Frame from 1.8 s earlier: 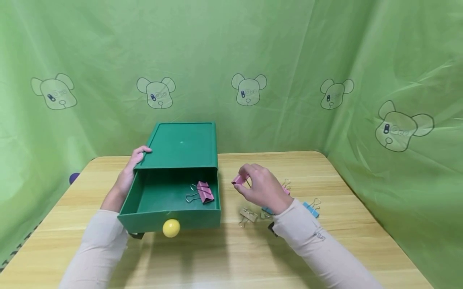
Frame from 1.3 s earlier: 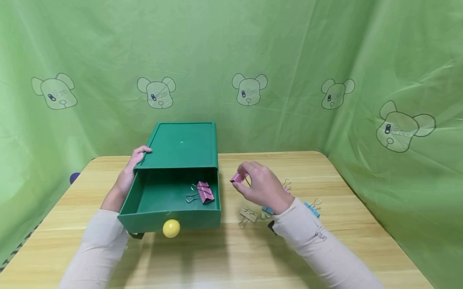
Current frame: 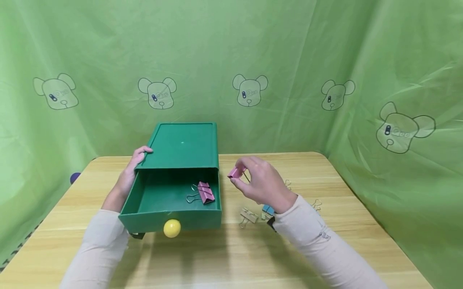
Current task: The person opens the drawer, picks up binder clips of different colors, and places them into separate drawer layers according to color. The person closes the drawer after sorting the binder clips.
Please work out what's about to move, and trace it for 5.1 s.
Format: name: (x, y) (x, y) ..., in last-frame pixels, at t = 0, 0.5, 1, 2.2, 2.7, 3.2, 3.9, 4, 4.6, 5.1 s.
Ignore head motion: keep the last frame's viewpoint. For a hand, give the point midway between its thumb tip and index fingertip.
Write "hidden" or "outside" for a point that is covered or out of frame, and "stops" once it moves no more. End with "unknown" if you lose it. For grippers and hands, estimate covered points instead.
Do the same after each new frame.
pink binder clip: (235, 173) (234, 172) (231, 171) (223, 169) (218, 170) (214, 170) (209, 171) (208, 171) (203, 173) (197, 177)
right hand: (245, 175) (243, 174) (241, 172) (233, 170) (229, 170) (225, 171) (219, 171) (218, 172) (213, 175) (206, 177)

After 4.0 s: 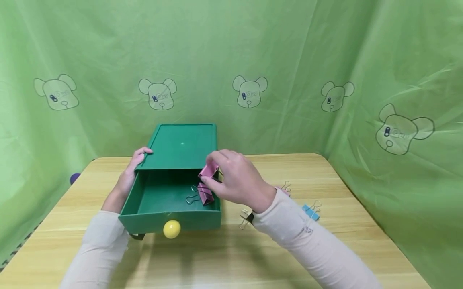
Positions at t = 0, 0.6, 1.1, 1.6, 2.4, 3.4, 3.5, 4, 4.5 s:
pink binder clip: (208, 172) (203, 174) (197, 178) (191, 185) (190, 206) stops
right hand: (217, 172) (213, 176) (206, 178) (198, 186) (197, 185) (222, 174) (226, 174) (239, 172) (253, 171)

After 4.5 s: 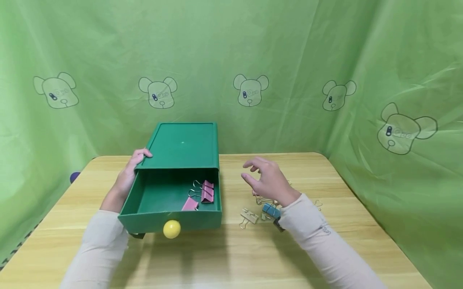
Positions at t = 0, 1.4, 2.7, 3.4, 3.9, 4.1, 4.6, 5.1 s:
right hand: (254, 171) (287, 180) (291, 204) (291, 202) (294, 199) (298, 201) (292, 197) (295, 192)

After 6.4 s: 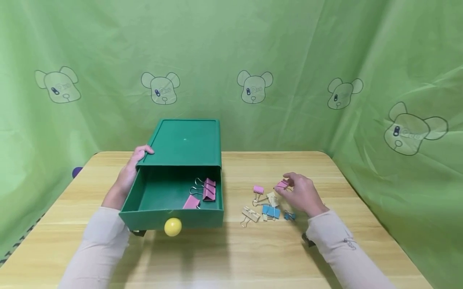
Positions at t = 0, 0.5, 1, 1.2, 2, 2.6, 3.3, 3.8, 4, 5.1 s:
pink binder clip: (282, 185) (280, 183) (278, 180) (277, 179) (270, 177) (261, 174) (247, 172) (236, 173) (229, 175) (211, 178)
right hand: (291, 182) (289, 179) (286, 177) (285, 176) (278, 176) (271, 174) (256, 172) (245, 174) (238, 175) (220, 177)

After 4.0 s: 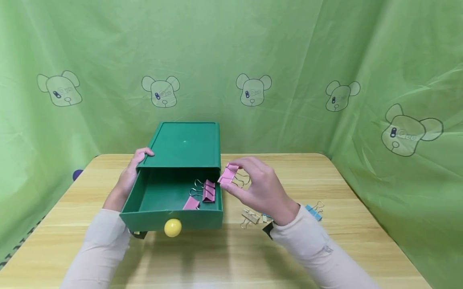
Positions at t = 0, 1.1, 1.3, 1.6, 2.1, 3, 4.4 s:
pink binder clip: (229, 176) (210, 179) (207, 179) (203, 182) (202, 204) stops
right hand: (237, 176) (219, 178) (216, 179) (211, 182) (209, 185) (236, 171) (263, 197)

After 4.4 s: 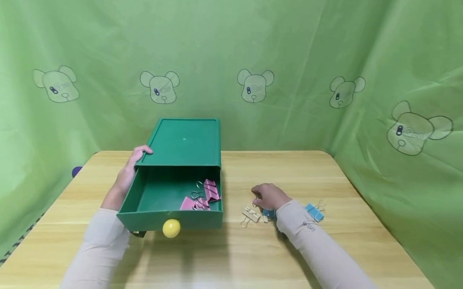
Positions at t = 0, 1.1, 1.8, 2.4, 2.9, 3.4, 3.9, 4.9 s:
small pink binder clip: (258, 193) (258, 193) (256, 191) (259, 182) (254, 172) (247, 168) (244, 167) (240, 166)
right hand: (264, 195) (265, 194) (268, 192) (267, 181) (261, 169) (254, 166) (251, 166) (247, 166)

